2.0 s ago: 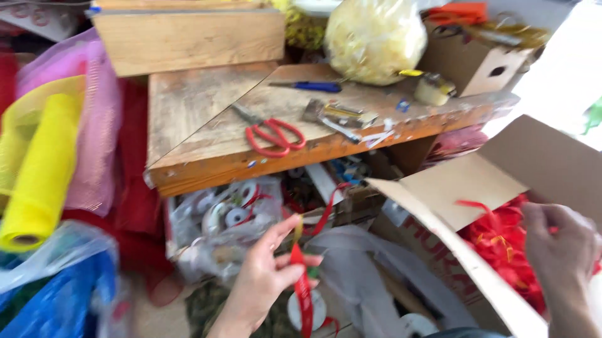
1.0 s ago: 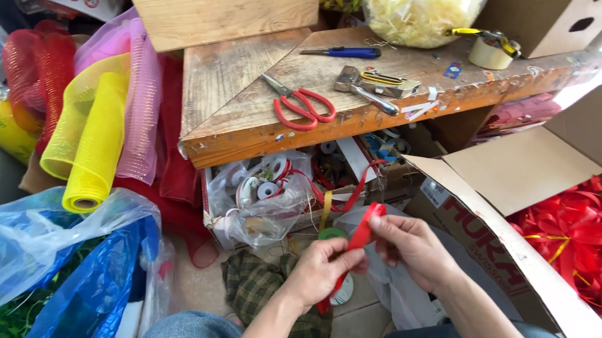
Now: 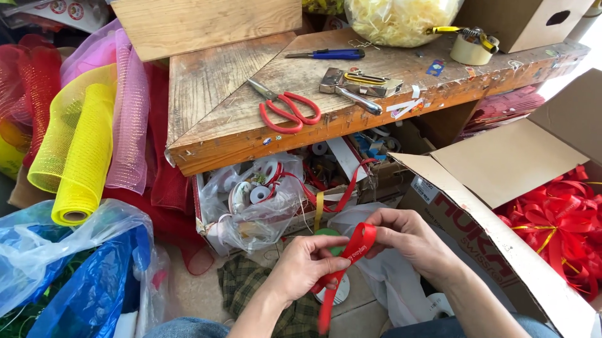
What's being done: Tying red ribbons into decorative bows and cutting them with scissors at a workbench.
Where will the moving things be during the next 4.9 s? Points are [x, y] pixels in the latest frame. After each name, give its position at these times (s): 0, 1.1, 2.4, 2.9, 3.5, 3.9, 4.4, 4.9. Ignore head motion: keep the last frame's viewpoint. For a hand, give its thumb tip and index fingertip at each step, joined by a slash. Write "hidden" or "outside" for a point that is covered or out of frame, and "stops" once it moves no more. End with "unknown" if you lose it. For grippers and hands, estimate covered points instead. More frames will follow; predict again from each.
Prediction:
red printed ribbon: [352, 252] [275, 201] [329, 239] [329, 241] [335, 238] [337, 237] [337, 239] [350, 244]
left hand: [349, 262]/[351, 246] [283, 216]/[283, 204] [334, 237]/[333, 236] [336, 240]/[335, 237] [336, 239]/[340, 234] [333, 238]/[337, 229] [333, 238]/[330, 222] [345, 243]/[335, 225]
right hand: [364, 231]/[360, 238] [515, 247]/[518, 239] [359, 244]/[352, 238] [355, 247]/[348, 242] [353, 252]/[345, 247] [356, 248]/[347, 244] [359, 247]/[350, 241] [358, 243]/[343, 230]

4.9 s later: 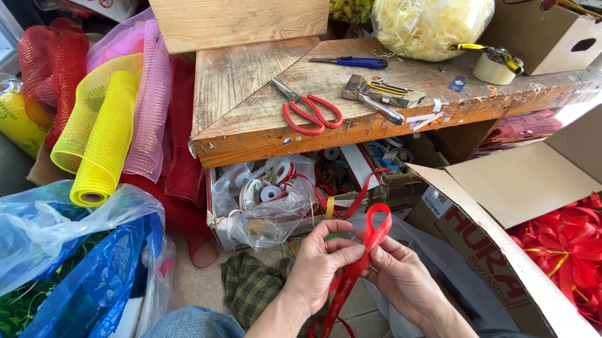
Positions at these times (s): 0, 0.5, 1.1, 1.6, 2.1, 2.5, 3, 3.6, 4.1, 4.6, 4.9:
red printed ribbon: [365, 249] [368, 246] [435, 219] [382, 263] [378, 261] [374, 263] [374, 264] [371, 265] [424, 271] [461, 258] [428, 241]
left hand: [362, 247]/[352, 229] [364, 246]/[349, 230] [362, 279]/[367, 259] [353, 253]/[366, 250] [358, 269]/[362, 243] [359, 270]/[366, 244] [365, 267]/[371, 238] [365, 276]/[376, 239] [380, 261]/[399, 286] [342, 207]/[344, 198] [350, 241]/[342, 226]
right hand: [373, 249]/[357, 234] [370, 251]/[359, 239] [458, 197]/[454, 190] [384, 251]/[372, 246] [383, 250]/[371, 244] [372, 253]/[364, 250] [379, 247]/[365, 241] [366, 255]/[360, 254] [431, 274]/[424, 282] [455, 279]/[449, 275] [422, 246]/[416, 246]

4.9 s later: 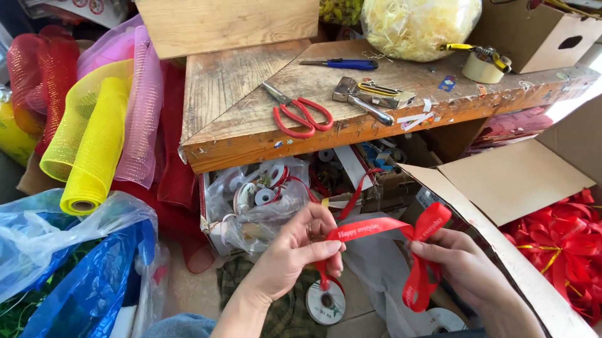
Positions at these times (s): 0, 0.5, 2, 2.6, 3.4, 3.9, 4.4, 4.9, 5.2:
red printed ribbon: [418, 240] [382, 247] [375, 250] [423, 221] [389, 258] [383, 258] [386, 253] [380, 258] [385, 258]
left hand: [339, 243]/[331, 228] [355, 258]/[363, 240] [355, 261]/[371, 237] [370, 297]/[376, 286] [357, 266]/[364, 241] [354, 267]/[365, 240] [364, 263]/[370, 235] [367, 267]/[374, 234] [364, 274]/[373, 233]
right hand: [414, 246]/[408, 245] [383, 251]/[371, 245] [364, 253]/[356, 249] [418, 217]/[413, 216] [386, 257]/[378, 251] [375, 255]/[372, 258] [382, 247]/[374, 242] [369, 252]/[365, 247] [372, 256]/[371, 256]

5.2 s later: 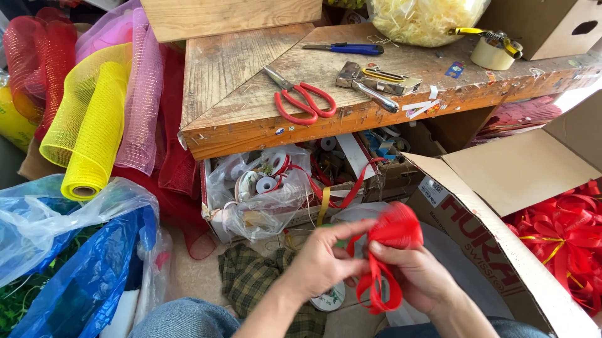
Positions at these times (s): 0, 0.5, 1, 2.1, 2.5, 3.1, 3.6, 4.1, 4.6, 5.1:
red printed ribbon: [388, 248] [460, 274] [442, 246] [384, 242] [383, 241] [383, 237] [393, 238] [457, 231] [439, 238] [407, 246]
left hand: [366, 263]/[376, 222] [377, 283]/[383, 295] [317, 198]/[321, 184] [363, 251]/[368, 222] [366, 253]/[370, 222] [359, 249]/[370, 222] [370, 267]/[374, 205] [372, 273]/[386, 248] [382, 251]/[377, 295] [369, 246]/[369, 235]
right hand: [374, 245]/[373, 245] [468, 300]/[445, 299] [423, 258]/[435, 268] [389, 239]/[377, 233] [387, 241]/[376, 234] [374, 244]/[368, 242] [379, 236]/[384, 233] [454, 223]/[449, 215] [436, 234]/[428, 231] [401, 245]/[389, 241]

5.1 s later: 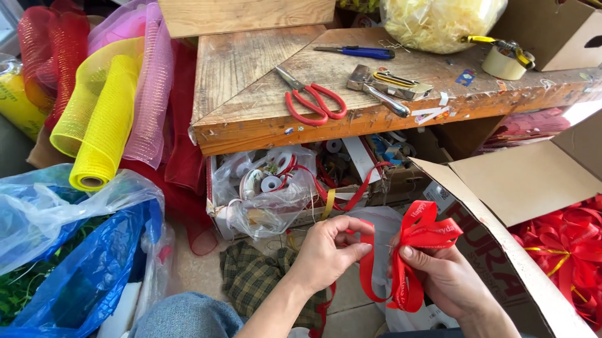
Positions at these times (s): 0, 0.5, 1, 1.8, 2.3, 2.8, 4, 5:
red printed ribbon: [410, 250] [403, 248] [401, 248] [410, 257] [469, 283] [506, 284] [406, 244] [398, 244]
left hand: [373, 249]/[373, 237] [369, 252]/[377, 234] [372, 252]/[379, 229] [366, 244]/[373, 229] [384, 306]/[396, 304] [351, 222]/[356, 207] [379, 253]/[386, 230] [379, 251]/[387, 225]
right hand: [404, 249]/[392, 244] [397, 248]/[393, 242] [394, 244]/[388, 236] [395, 264]/[396, 268] [466, 307]/[447, 299] [482, 310]/[476, 303] [402, 245]/[390, 236] [392, 243]/[381, 235]

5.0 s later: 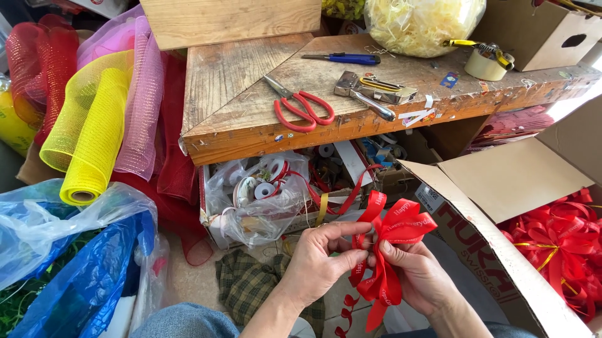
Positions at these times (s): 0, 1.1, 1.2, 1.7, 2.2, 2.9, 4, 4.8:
red printed ribbon: [388, 246] [419, 231] [438, 228] [410, 250] [398, 251] [396, 252] [375, 254] [340, 236]
left hand: [368, 254]/[375, 227] [367, 285]/[371, 240] [357, 280]/[365, 266] [352, 241]/[360, 241] [360, 267]/[364, 235] [363, 267]/[369, 232] [376, 254]/[357, 255] [324, 233]/[321, 221]
right hand: [383, 245]/[372, 238] [404, 227]/[408, 226] [423, 225]/[423, 220] [396, 251]/[391, 247] [387, 251]/[383, 239] [382, 248]/[377, 238] [359, 246]/[359, 246] [376, 240]/[374, 206]

